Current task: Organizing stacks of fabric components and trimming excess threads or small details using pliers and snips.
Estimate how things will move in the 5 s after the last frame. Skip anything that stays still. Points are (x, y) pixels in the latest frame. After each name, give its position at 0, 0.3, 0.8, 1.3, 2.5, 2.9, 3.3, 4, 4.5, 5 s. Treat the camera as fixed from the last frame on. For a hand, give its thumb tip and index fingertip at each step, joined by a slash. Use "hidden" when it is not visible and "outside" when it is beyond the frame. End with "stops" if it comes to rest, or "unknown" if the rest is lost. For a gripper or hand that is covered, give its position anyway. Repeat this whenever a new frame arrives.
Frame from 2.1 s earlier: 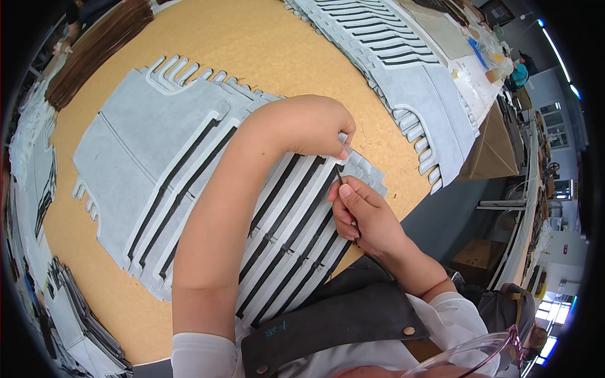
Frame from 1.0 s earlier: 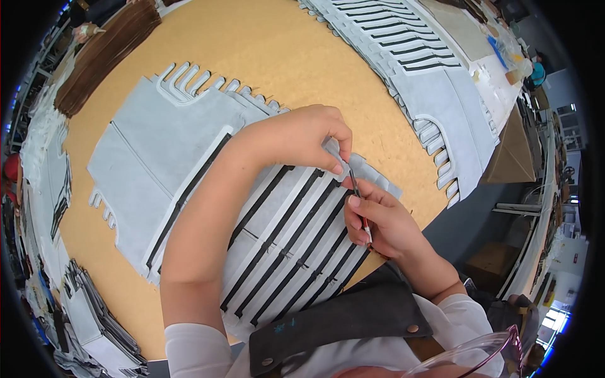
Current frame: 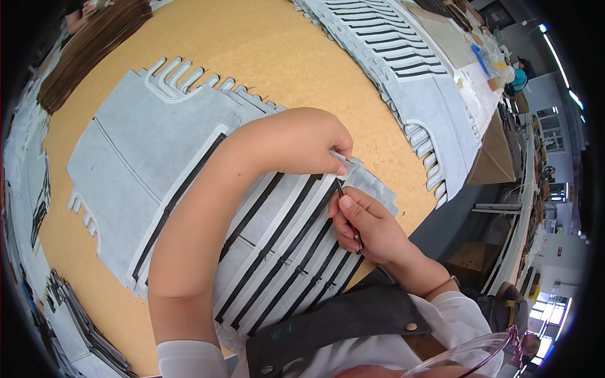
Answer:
red-handled thread snips: (350, 215) (349, 215) (357, 227) (347, 208) (346, 181) (346, 180) (362, 187) (311, 205) (308, 200) (306, 201)
fanned stack of gray fabric panels with black strips: (234, 204) (234, 205) (231, 203) (227, 207) (227, 206) (228, 207) (223, 199) stops
left hand: (340, 170)/(333, 162) (340, 170)/(333, 161) (330, 157)/(326, 148) (313, 165)/(319, 146) (321, 158)/(323, 142) (318, 164)/(324, 143) (293, 131)/(296, 114) (291, 155)/(285, 144) (292, 152)/(288, 143) unknown
right hand: (343, 197)/(333, 217) (342, 199)/(333, 218) (350, 202)/(331, 212) (347, 185)/(323, 178) (329, 174)/(325, 181) (327, 173)/(325, 177) (346, 178)/(334, 173) (308, 178)/(291, 204) (300, 174)/(290, 198) (297, 177)/(290, 200)

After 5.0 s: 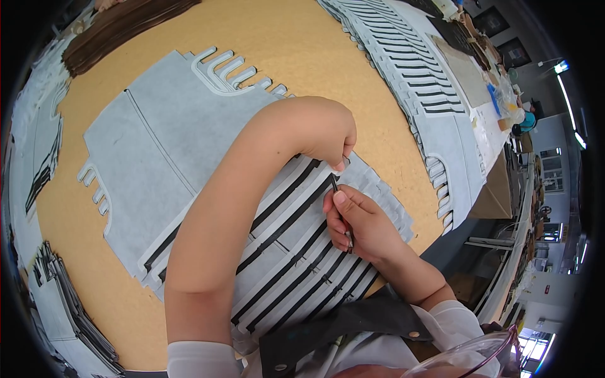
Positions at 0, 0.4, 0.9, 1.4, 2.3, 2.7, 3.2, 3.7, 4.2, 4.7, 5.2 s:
red-handled thread snips: (342, 214) (344, 211) (351, 200) hidden hidden hidden hidden hidden hidden hidden hidden
fanned stack of gray fabric panels with black strips: (250, 197) (251, 196) (224, 178) (196, 311) stops
right hand: (338, 191)/(326, 211) (338, 189)/(327, 208) (352, 185)/(340, 197) (365, 243)/(333, 232) (352, 172)/(341, 185) (351, 184)/(332, 183) (347, 176)/(343, 188) (347, 184)/(332, 183) (344, 192)/(326, 189) (334, 167)/(326, 170) (332, 176)/(323, 175)

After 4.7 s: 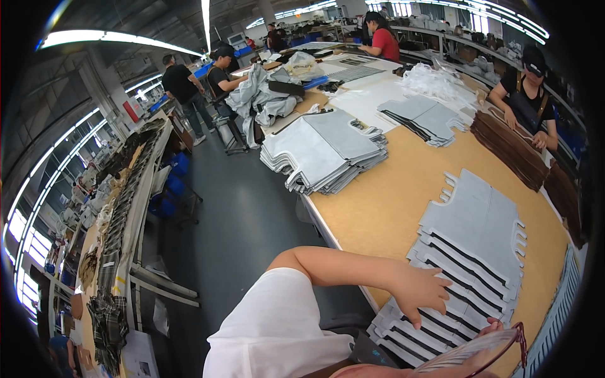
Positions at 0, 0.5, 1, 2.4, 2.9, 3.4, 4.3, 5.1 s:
red-handled thread snips: hidden hidden (489, 329) (486, 337) (468, 325) (467, 324) (486, 330) (502, 329)
fanned stack of gray fabric panels with black strips: (465, 260) (465, 260) (465, 260) (465, 260) (465, 260) (505, 293) (518, 264) (508, 257)
left hand: (416, 330)/(442, 314) (410, 328)/(443, 305) (411, 328)/(443, 305) (413, 330)/(446, 310) (376, 337)/(414, 334) (510, 289)/(513, 292) (507, 313)/(504, 309) (509, 301)/(512, 302)
right hand: (497, 321)/(491, 322) (494, 322)/(490, 321) (491, 324)/(488, 321) (480, 337)/(488, 327) (464, 327)/(474, 317) (463, 324)/(472, 317) (492, 325)/(480, 324) (511, 323)/(502, 318)

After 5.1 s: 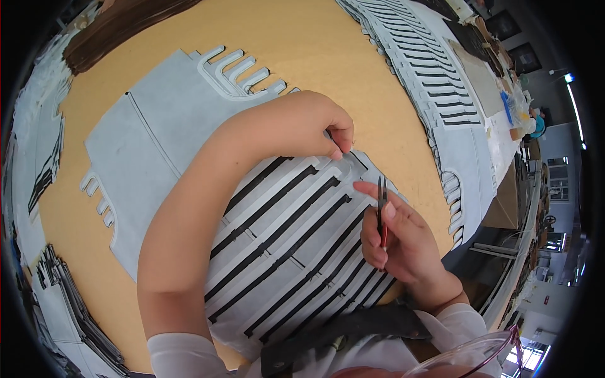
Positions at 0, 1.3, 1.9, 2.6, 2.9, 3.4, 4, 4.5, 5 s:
red-handled thread snips: (382, 219) hidden (343, 207) (340, 194) (327, 209) (326, 207) (315, 169) (307, 190) (301, 188)
fanned stack of gray fabric panels with black strips: (251, 196) (249, 194) (249, 193) (247, 190) (248, 190) (249, 189) (248, 185) stops
left hand: (336, 159)/(339, 149) (345, 160)/(332, 155) (344, 159)/(332, 152) (315, 149)/(323, 140) (321, 153)/(322, 143) (319, 145)/(323, 132) (294, 137)/(300, 121) (303, 135)/(291, 120) (302, 134)/(292, 119)

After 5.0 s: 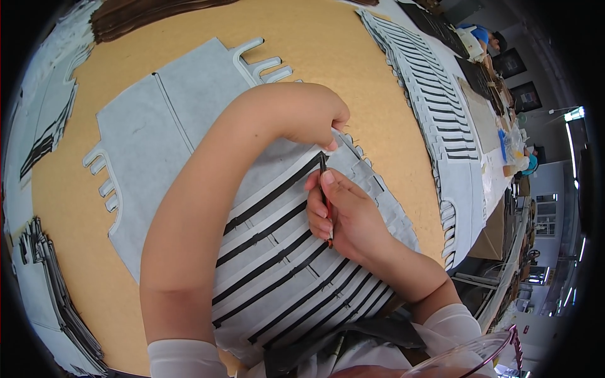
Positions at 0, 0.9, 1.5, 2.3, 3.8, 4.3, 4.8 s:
red-handled thread snips: (326, 200) (326, 200) (327, 205) (278, 188) hidden (242, 225) (271, 154)
fanned stack of gray fabric panels with black strips: (257, 189) (257, 189) (249, 194) (228, 195) (219, 193) (251, 218) (246, 221)
left hand: (331, 149)/(321, 134) (332, 148)/(320, 132) (331, 144)/(322, 130) (304, 98)/(282, 110) (260, 131)/(251, 117) (344, 180)/(312, 164) (267, 347)/(247, 334)
right hand: (327, 173)/(312, 190) (323, 173)/(311, 189) (329, 175)/(312, 186) (273, 203)/(275, 165) (247, 224)/(236, 214) (248, 225)/(242, 212) (290, 172)/(286, 146)

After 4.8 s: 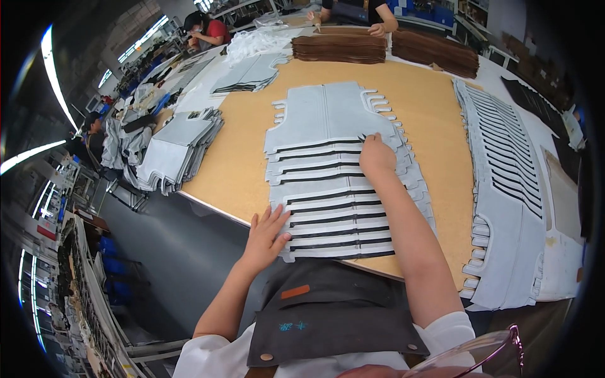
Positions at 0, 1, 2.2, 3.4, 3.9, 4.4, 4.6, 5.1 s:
red-handled thread snips: (363, 139) (317, 279) (302, 262) (318, 263) (317, 261) (304, 248) stops
fanned stack of gray fabric panels with black strips: (336, 170) (338, 177) (332, 183) (323, 177) stops
left hand: (288, 236)/(288, 213) (288, 252)/(294, 249) (291, 259)/(295, 259) (272, 253)/(270, 240) (288, 239)/(286, 221) stops
right hand: (370, 153)/(374, 140) (312, 269)/(306, 286) (303, 262)/(301, 278) (312, 254)/(304, 265) (308, 250)/(302, 265) (302, 243)/(297, 260) (302, 246)/(297, 261) (303, 250)/(298, 262)

